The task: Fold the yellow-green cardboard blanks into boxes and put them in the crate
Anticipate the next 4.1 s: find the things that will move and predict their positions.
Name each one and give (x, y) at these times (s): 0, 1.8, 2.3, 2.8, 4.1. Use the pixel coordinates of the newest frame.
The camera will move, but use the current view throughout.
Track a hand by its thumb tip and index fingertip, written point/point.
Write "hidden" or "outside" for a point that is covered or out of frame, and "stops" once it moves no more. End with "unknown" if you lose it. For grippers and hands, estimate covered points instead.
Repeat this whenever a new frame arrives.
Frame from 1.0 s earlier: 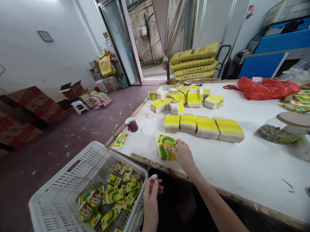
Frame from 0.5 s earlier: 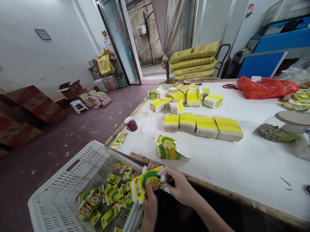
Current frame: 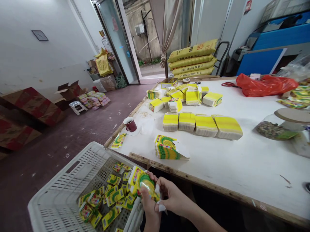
yellow-green cardboard box blank: (144, 184) (148, 186) (156, 183) (168, 185) (163, 185)
left hand: (140, 186)/(149, 178) (147, 179)/(151, 180) (143, 178)/(146, 170) (174, 197)/(164, 176) (165, 196)/(156, 179)
right hand: (153, 213)/(160, 192) (160, 213)/(159, 194) (175, 180)/(165, 183) (170, 180)/(169, 163) (169, 190)/(165, 170)

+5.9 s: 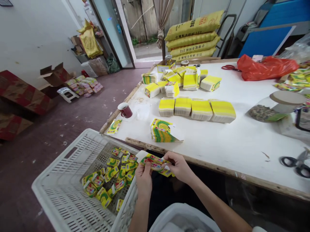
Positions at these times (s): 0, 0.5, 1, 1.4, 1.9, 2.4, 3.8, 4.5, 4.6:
yellow-green cardboard box blank: (155, 163) (161, 160) (164, 166) (158, 163) (158, 166) (123, 166) hidden hidden hidden
yellow-green cardboard box blank: hidden hidden hidden hidden hidden hidden (145, 165) (154, 163) (153, 161)
left hand: (146, 160)/(149, 159) (167, 171)/(159, 155) (166, 175)/(163, 160) (163, 170)/(155, 158) (163, 176)/(155, 157) (130, 169)/(133, 162) (148, 161)/(150, 153) (143, 163)/(145, 162) (136, 167)/(140, 157)
right hand: (164, 163)/(164, 163) (164, 160)/(165, 143) (163, 167)/(155, 155) (166, 162)/(158, 154) (168, 165)/(160, 165) (163, 153)/(163, 141) (158, 170)/(160, 165) (164, 160)/(163, 161) (168, 156)/(164, 160)

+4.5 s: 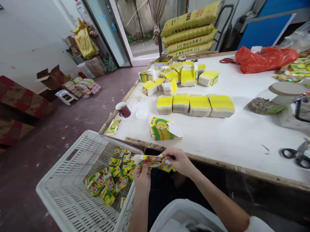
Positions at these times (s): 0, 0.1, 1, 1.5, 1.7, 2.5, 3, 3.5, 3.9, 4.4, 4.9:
yellow-green cardboard box blank: hidden hidden hidden hidden hidden (161, 125) (146, 161) (149, 162) (159, 160) (164, 163) (161, 164)
left hand: (142, 162)/(144, 160) (135, 166)/(139, 155) (166, 169)/(160, 155) (161, 170)/(154, 157) (161, 166)/(152, 154) (148, 159)/(151, 154) (142, 160)/(146, 150) (141, 162)/(149, 160) (140, 164)/(143, 149) (168, 170)/(159, 155) (164, 168)/(154, 153)
right hand: (163, 157)/(162, 158) (167, 154)/(163, 157) (159, 168)/(151, 152) (165, 167)/(158, 164) (162, 164)/(157, 152) (169, 132)/(169, 128) (161, 166)/(163, 162) (156, 174)/(158, 165) (170, 158)/(163, 162) (163, 160)/(155, 154) (164, 162)/(154, 152)

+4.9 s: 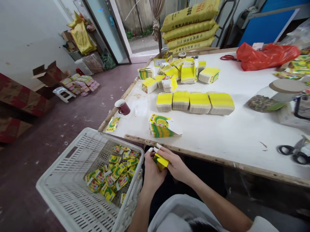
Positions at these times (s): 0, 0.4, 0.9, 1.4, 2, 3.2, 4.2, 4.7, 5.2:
yellow-green cardboard box blank: (161, 161) (158, 160) (153, 160) (158, 155) (159, 153) hidden hidden hidden hidden
yellow-green cardboard box blank: hidden hidden hidden hidden hidden (160, 122) (153, 157) (160, 167) (168, 159)
left hand: (163, 165)/(153, 150) (162, 167)/(155, 154) (159, 167)/(150, 155) (163, 161)/(154, 148) (162, 159)/(154, 147) (148, 158)/(143, 149) unknown
right hand: (164, 159)/(154, 149) (164, 164)/(159, 160) (160, 163)/(156, 161) (165, 158)/(161, 156) (163, 157)/(159, 142) (167, 131)/(169, 127) (157, 168)/(161, 160) (170, 160)/(163, 166) (165, 153)/(172, 140)

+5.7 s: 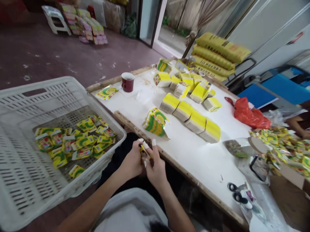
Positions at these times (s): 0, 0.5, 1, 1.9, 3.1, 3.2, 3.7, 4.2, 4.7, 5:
yellow-green cardboard box blank: hidden hidden hidden (160, 119) (144, 149) (145, 150) (152, 155) (150, 154) stops
left hand: (147, 160)/(146, 144) (147, 161)/(146, 145) (146, 158)/(146, 144) (135, 142)/(136, 140) (141, 143)/(143, 144) (128, 141)/(139, 136) (153, 167)/(151, 146) (151, 167)/(151, 147) (145, 164)/(146, 148) (148, 162)/(149, 147)
right hand: (146, 160)/(151, 143) (155, 156)/(149, 152) (152, 155)/(149, 154) (162, 127)/(167, 126) (151, 153)/(149, 153) (158, 154)/(152, 152) (159, 150)/(156, 139) (149, 160)/(149, 143) (153, 160)/(148, 154) (150, 160)/(154, 145)

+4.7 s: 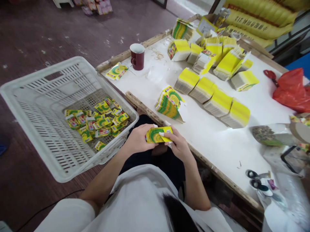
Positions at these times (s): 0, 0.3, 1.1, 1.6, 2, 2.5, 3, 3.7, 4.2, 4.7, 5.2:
yellow-green cardboard box blank: hidden hidden (172, 101) (155, 132) (147, 130) (160, 134) (165, 138) (159, 134) (145, 122) hidden hidden
yellow-green cardboard box blank: hidden hidden hidden (170, 97) (170, 97) (170, 97) (170, 97) (170, 97) (170, 97) (171, 98) (152, 130)
left hand: (158, 143)/(159, 129) (160, 142)/(162, 127) (154, 127)/(154, 126) (157, 130)/(160, 125) (145, 121)/(151, 124) (149, 133)/(150, 112) (162, 146)/(166, 131) (159, 143)/(160, 129) (149, 130)/(143, 121) (150, 127)/(153, 127) (158, 128)/(161, 124)
right hand: (166, 141)/(161, 135) (163, 140)/(167, 126) (175, 108)/(183, 106) (159, 137)/(165, 134) (147, 147)/(155, 138) (174, 135)/(168, 138) (165, 132)/(157, 125) (164, 140)/(160, 133) (165, 128)/(173, 114) (174, 107)/(180, 105) (159, 137)/(165, 133)

